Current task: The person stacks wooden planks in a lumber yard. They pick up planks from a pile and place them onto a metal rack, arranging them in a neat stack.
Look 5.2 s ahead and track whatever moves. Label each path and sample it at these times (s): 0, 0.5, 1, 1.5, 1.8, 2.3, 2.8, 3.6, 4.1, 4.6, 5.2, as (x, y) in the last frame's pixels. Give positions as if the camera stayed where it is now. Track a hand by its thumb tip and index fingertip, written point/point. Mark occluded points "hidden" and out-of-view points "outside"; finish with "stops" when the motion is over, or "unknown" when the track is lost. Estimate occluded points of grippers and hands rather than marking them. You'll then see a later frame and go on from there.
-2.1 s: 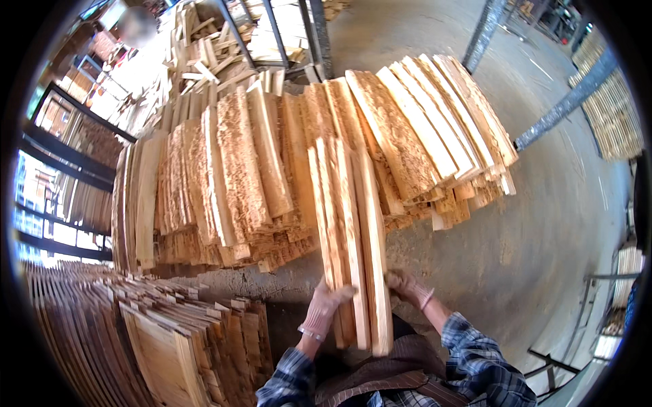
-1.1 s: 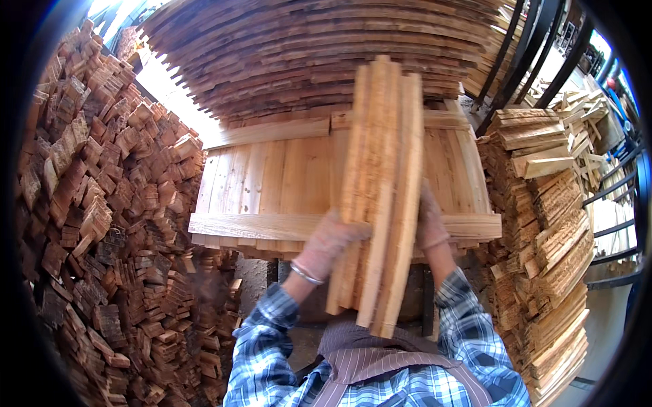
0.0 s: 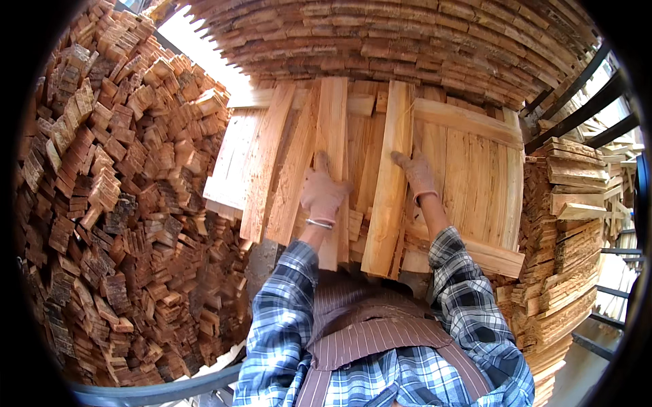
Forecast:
bundle of wooden planks: (328, 173) (336, 169) (297, 162) (289, 155) (295, 153) (297, 155) (290, 150) (290, 141) stops
left hand: (352, 185)/(321, 156) (303, 171)/(281, 137) (243, 154)/(237, 144) (238, 141)/(236, 139) (236, 139)/(239, 140) (233, 136)/(232, 139) (233, 217)/(230, 201) (295, 197)/(294, 180) (435, 285)/(445, 274) (534, 318)/(540, 300) (537, 315)/(545, 295)
right hand: (394, 153)/(410, 151) (397, 153)/(404, 149) (324, 141)/(334, 140) (292, 151)/(317, 129) (322, 155)/(342, 132) (337, 143)/(344, 133) (274, 236)/(270, 210) (330, 260)/(333, 240) (401, 308)/(417, 295) (538, 339)/(544, 348) (547, 329)/(541, 336)

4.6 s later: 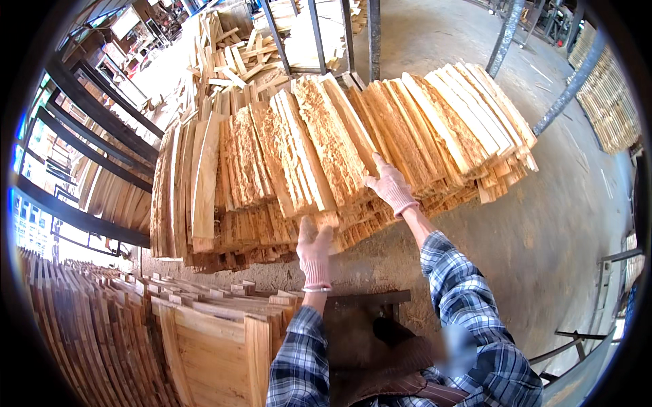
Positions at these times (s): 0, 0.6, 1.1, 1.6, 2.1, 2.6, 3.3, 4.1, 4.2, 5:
bundle of sawdust-covered planks: (334, 140) (331, 138) (350, 192) (365, 247) (379, 355) (383, 325) (386, 335) (227, 394) (217, 400) outside
left hand: (326, 228)/(306, 219) (332, 201)/(307, 196) (331, 246)/(340, 248) (354, 289)/(360, 283) (366, 379)/(372, 372) (362, 328)/(370, 327) (374, 344)/(370, 335) outside outside outside
right hand: (365, 181)/(378, 155) (351, 166)/(366, 163) (391, 213)/(392, 215) (393, 270)/(389, 250) (402, 348)/(400, 338) (401, 336)/(399, 326) (402, 332)/(402, 323) (240, 352)/(236, 344) (216, 357)/(213, 349) (205, 366)/(215, 359)

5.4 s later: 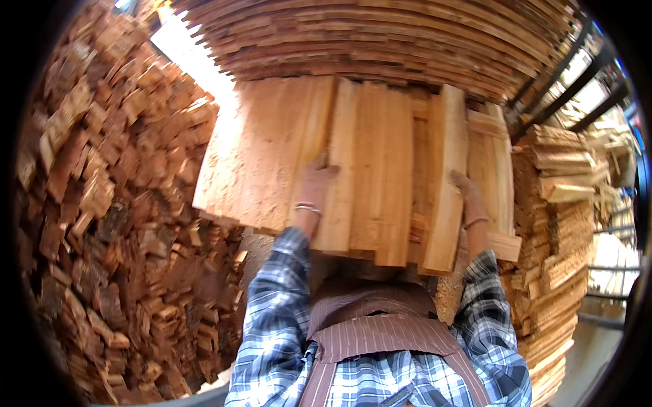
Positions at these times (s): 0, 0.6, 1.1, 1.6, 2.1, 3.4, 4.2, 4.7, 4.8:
bundle of sawdust-covered planks: (389, 175) (414, 177) (393, 174) (393, 179) (401, 174) (403, 165) stops
flat wooden plank: hidden hidden hidden hidden hidden (344, 260) (330, 240) (258, 195) (269, 195)
left hand: (339, 170)/(336, 156) (321, 174)/(298, 154) (323, 175)/(300, 155) (311, 174)/(293, 154) (307, 177)/(289, 157) (324, 245)/(322, 242) (309, 229)/(308, 227) (242, 218)/(230, 220) (250, 203)/(229, 198)
right hand: (456, 174)/(453, 175) (463, 172)/(457, 175) (443, 171)/(443, 173) (437, 180)/(462, 157) (454, 182)/(476, 164) (410, 255)/(407, 229) (445, 200)/(452, 178) (308, 239)/(295, 203) (291, 226)/(280, 201)

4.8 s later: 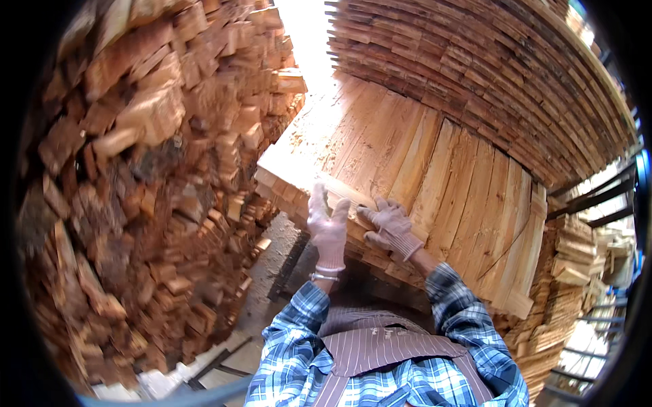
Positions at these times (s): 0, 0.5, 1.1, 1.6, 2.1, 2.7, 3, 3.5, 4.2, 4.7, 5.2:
flat wooden plank: (341, 195) (345, 205) stops
smooth pale wooden plank: (572, 275) (572, 275) (572, 275) (572, 275) (572, 275) (549, 300) (557, 281) (429, 182) (390, 104) (407, 115) (407, 115)
smooth pale wooden plank: hidden hidden (574, 265) (574, 265) (574, 265) (538, 283) (536, 262) (414, 191) (400, 190) (400, 190) (363, 159)
left hand: (347, 200)/(315, 185) (355, 186)/(347, 163) (365, 173)/(361, 151) (545, 274)/(551, 251) (562, 270)/(555, 254) (528, 318)/(528, 308) (499, 337)/(512, 311) (363, 178)/(352, 154) (371, 201)/(359, 181) (367, 198)/(354, 174) (350, 164)/(344, 141)
right hand: (367, 236)/(364, 208) (468, 237)/(486, 223) (493, 326)/(499, 315) (444, 366)/(443, 362) (538, 306)/(533, 304) (541, 295)/(538, 293) (550, 293)/(546, 282) (444, 203)/(443, 177) (393, 123)/(392, 95) (390, 170)/(392, 147) (372, 150)/(385, 143)

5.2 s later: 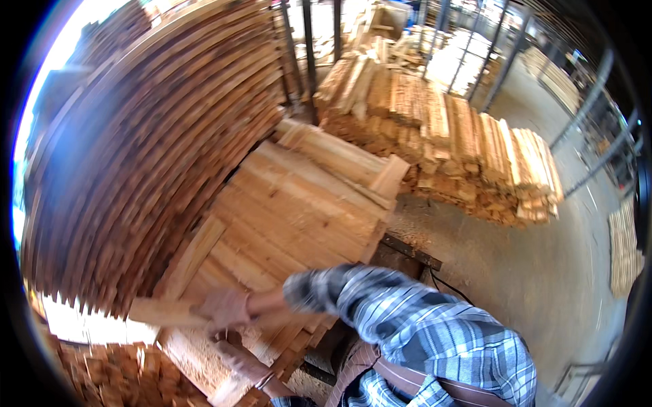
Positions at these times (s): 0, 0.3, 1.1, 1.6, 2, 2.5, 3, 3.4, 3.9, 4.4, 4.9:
smooth pale wooden plank: (224, 313) (194, 336) hidden hidden hidden hidden hidden hidden hidden (220, 344) (220, 344)
bundle of rough wooden planks: (436, 117) (436, 117) (436, 117) (434, 109) (437, 130) (443, 151) (452, 240) (447, 257) (440, 256) (448, 239) (341, 226)
left hand: (226, 341)/(204, 341) (218, 331)/(201, 326) (418, 140)/(401, 138) (426, 139)/(420, 142) (428, 166)/(421, 167) (439, 188)/(430, 180) (451, 266)/(441, 262) (443, 261)/(439, 270) (437, 250)/(432, 262) (452, 255)/(435, 248) (371, 280)/(325, 261)
right hand: (211, 332)/(206, 314) (286, 286)/(269, 271) (442, 145)/(451, 141) (435, 142)/(442, 144) (445, 162)/(443, 172) (458, 173)/(442, 180) (460, 255)/(444, 266) (443, 281)/(445, 274) (443, 262)/(431, 267) (462, 248)/(445, 251) (364, 240)/(350, 234)

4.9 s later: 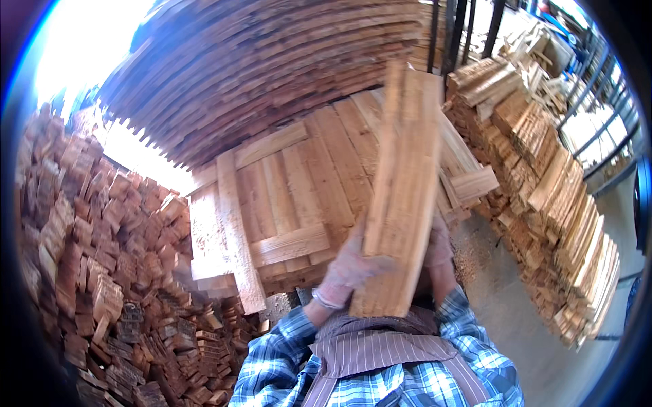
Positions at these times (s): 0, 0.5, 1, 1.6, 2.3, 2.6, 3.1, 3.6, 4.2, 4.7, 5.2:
bundle of rough wooden planks: (402, 193) (303, 190) (454, 137) (441, 140) (437, 145) (436, 142) (442, 129) stops
rough wooden plank: hidden hidden hidden hidden hidden (427, 143) (441, 161) (464, 159) (465, 154) (447, 163) (423, 204)
left hand: (392, 262)/(367, 217) (286, 223)/(266, 213) (274, 231)/(256, 220) (269, 223)/(253, 220) (269, 229)/(251, 225) (269, 228)/(249, 221) (266, 229)/(244, 218) (422, 237)/(416, 230) (472, 210)/(477, 216) (451, 237)/(454, 239) (276, 284)/(258, 285)
right hand: (414, 222)/(407, 209) (312, 189)/(310, 183) (460, 145)/(452, 144) (424, 143)/(431, 122) (438, 124)/(437, 119) (418, 144)/(420, 123) (459, 184)/(442, 156) (478, 179)/(467, 153) (491, 181)/(476, 147) (478, 183)/(460, 156) (444, 217)/(420, 203)

